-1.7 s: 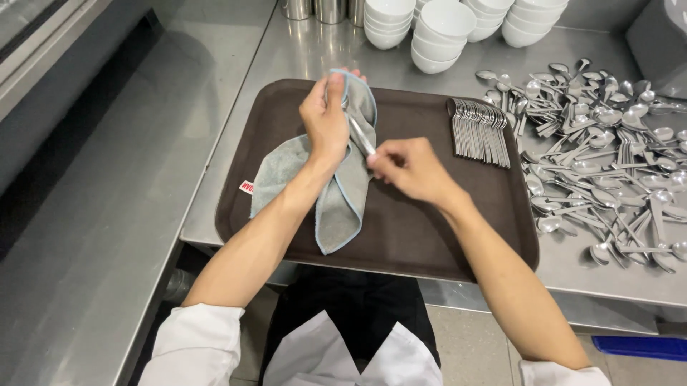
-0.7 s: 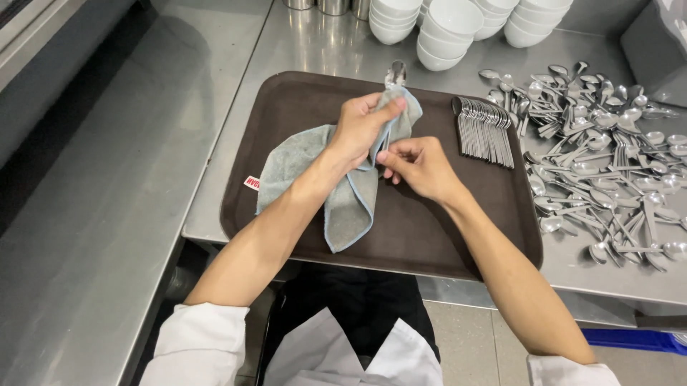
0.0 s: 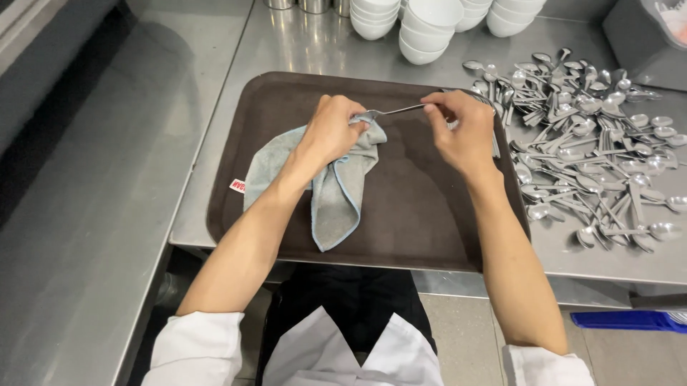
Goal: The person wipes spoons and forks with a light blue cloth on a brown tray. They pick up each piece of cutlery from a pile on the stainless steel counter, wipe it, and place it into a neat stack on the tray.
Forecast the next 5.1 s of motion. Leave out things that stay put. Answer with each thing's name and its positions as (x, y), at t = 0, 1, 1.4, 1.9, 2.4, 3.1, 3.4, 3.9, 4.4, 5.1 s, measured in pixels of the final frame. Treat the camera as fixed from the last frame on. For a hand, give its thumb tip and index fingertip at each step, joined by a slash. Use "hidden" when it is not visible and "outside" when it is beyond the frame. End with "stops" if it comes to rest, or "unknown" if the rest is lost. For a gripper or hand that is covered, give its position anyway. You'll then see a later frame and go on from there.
light blue cloth: (331, 180) (326, 172) (326, 177) (327, 176) (313, 172) (314, 164) (323, 166) (327, 182) stops
small steel spoon: (399, 110) (405, 113) (440, 109) (443, 109) hidden hidden hidden hidden hidden hidden
small steel spoon: hidden hidden hidden hidden hidden (519, 83) (421, 104) (393, 117) (394, 121) (401, 115)
left hand: (369, 128)/(369, 114) (359, 97)/(343, 89) (367, 113)/(352, 104) (366, 110)/(352, 100) (345, 109)/(327, 119) (333, 96)/(333, 98) (341, 91)/(342, 88) (379, 123)/(380, 111) (384, 126)/(386, 114) (384, 124)/(396, 114)
right hand: (427, 105)/(423, 103) (414, 133)/(411, 127) (442, 131)/(441, 126) (445, 121)/(451, 123) (523, 146)/(529, 138) (516, 92)/(518, 87) (424, 98)/(423, 96) (400, 123)/(398, 116) (397, 120)/(401, 120) (396, 117)/(411, 110)

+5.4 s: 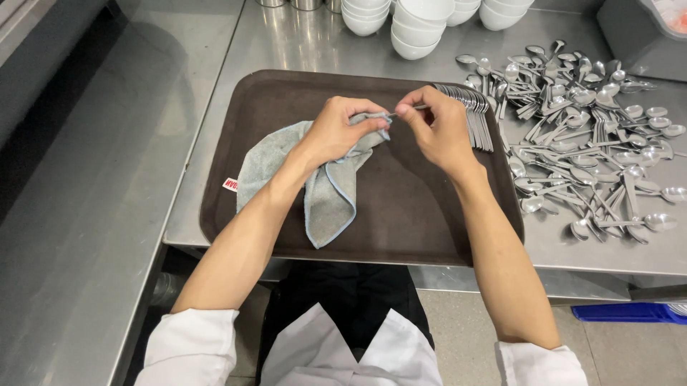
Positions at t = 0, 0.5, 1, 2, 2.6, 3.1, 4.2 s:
small steel spoon: (393, 113) (400, 106) (398, 109) (403, 108) (347, 109) (370, 78) (385, 120)
left hand: (387, 121)/(393, 113) (376, 112)/(388, 102) (382, 116)/(390, 108) (386, 120)/(384, 126) (342, 76)/(343, 77) (380, 98)/(382, 98) (372, 127)/(362, 123)
right hand: (396, 106)/(402, 107) (412, 93)/(422, 95) (408, 96)/(418, 96) (440, 78)/(440, 73) (356, 142)/(356, 127) (368, 127)/(385, 107) (399, 119)/(397, 117)

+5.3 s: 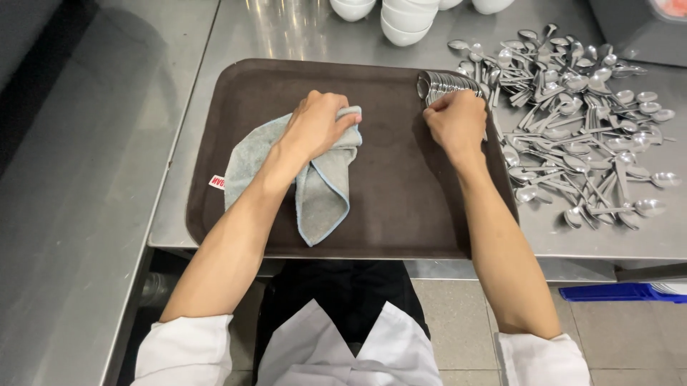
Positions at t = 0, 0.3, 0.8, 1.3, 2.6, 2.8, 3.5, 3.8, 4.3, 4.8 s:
light blue cloth: (311, 174) (313, 174) (307, 175) (303, 175) (313, 160) (313, 159) (312, 168) (312, 172) stops
small steel spoon: hidden hidden hidden hidden (395, 95) (387, 101) (384, 102) (383, 105) (382, 107) (377, 107)
left hand: (357, 119)/(345, 124) (356, 124)/(346, 126) (356, 123)/(347, 121) (356, 128)/(339, 131) (339, 67)/(342, 72) (347, 67)/(353, 74) (375, 115)/(372, 104) (372, 120)/(371, 108) (374, 122)/(372, 111) (365, 89)/(348, 119)
right hand: (432, 113)/(431, 109) (433, 112)/(433, 111) (424, 108)/(435, 112) (511, 128)/(522, 120) (406, 96)/(413, 91) (397, 103)/(408, 98) (394, 102)/(405, 100) (392, 103)/(404, 102) (390, 105)/(401, 106) (380, 105)/(392, 105)

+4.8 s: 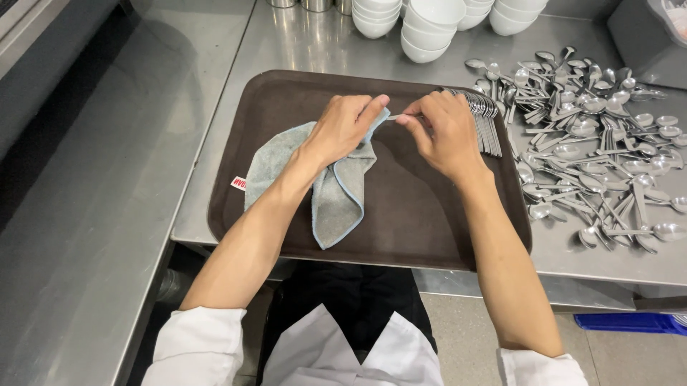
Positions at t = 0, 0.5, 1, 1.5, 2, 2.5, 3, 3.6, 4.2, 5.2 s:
small steel spoon: (394, 117) (398, 114) (402, 115) (398, 119) (400, 113) (393, 132) (414, 112) (415, 114) (409, 114) (377, 109)
left hand: (383, 99)/(365, 127) (390, 116)/(393, 114) (386, 120)/(389, 123) (380, 125)/(390, 119) (393, 127)/(401, 122) (401, 136)/(404, 145) (395, 127)/(395, 124) (399, 127)/(399, 126) (399, 129)/(401, 120) (359, 80)/(360, 71)
right hand: (398, 116)/(409, 116) (406, 113)/(419, 114) (409, 107)/(425, 118) (408, 112)/(422, 123) (423, 102)/(419, 96) (412, 106)/(419, 96) (449, 90)/(456, 74) (452, 89)/(457, 80) (440, 92)/(443, 79) (403, 134)/(398, 128)

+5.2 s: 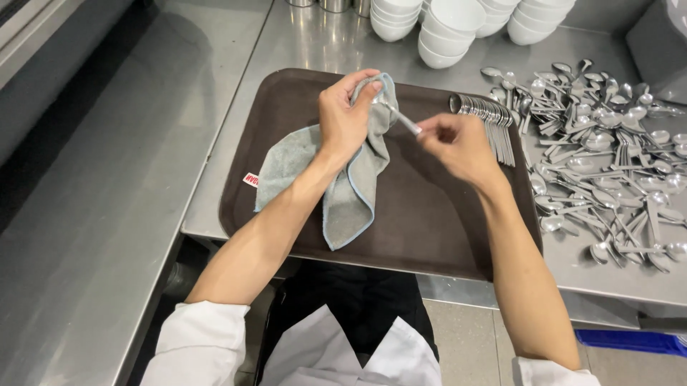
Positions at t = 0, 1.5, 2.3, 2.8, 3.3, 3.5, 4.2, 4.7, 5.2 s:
light blue cloth: (343, 177) (343, 172) (340, 173) (340, 176) (338, 173) (342, 176) (344, 174) (331, 169) (340, 166)
small steel spoon: (393, 112) (388, 126) (458, 116) (456, 116) hidden hidden hidden hidden hidden
small steel spoon: hidden hidden hidden hidden hidden hidden hidden (532, 135) (456, 88)
left hand: (377, 82)/(379, 73) (385, 89)/(379, 79) (383, 108)/(380, 110) (390, 113)/(384, 114) (387, 113)/(374, 121) (388, 116)/(375, 128) (386, 107)/(362, 130) (360, 101)/(363, 115) (360, 79)/(368, 84)
right hand: (418, 138)/(413, 132) (392, 151)/(388, 141) (460, 136)/(458, 129) (458, 135)/(460, 132) (525, 129)/(564, 116) (526, 135)/(551, 139) (546, 149)/(545, 135) (527, 141)/(542, 147) (473, 93)/(467, 93)

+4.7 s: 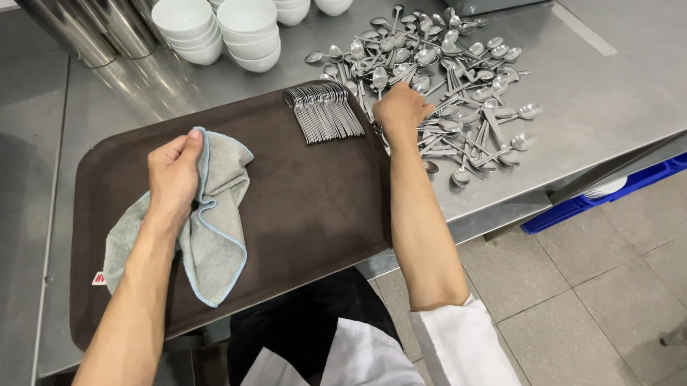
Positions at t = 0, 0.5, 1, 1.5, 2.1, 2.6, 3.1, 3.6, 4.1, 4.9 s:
small steel spoon: (380, 94) (258, 94) (244, 136) (244, 139) (242, 136) (240, 138) (237, 135) (244, 123) (246, 130) (239, 166)
left hand: (194, 139)/(206, 151) (178, 120)/(192, 119) (238, 142)/(231, 133) (234, 142)/(239, 139) (225, 145)/(237, 135) (236, 154)/(229, 150) (228, 149)/(227, 150) (231, 144)/(230, 149) (239, 148)/(241, 160) (242, 146)/(250, 143)
right hand: (378, 102)/(394, 100) (275, 92)/(271, 94) (244, 135)/(249, 135) (242, 133)/(251, 136) (249, 130)/(257, 133) (239, 134)/(248, 134) (242, 127)/(243, 127) (262, 99)/(256, 84) (258, 103)/(254, 83) (248, 126)/(252, 114)

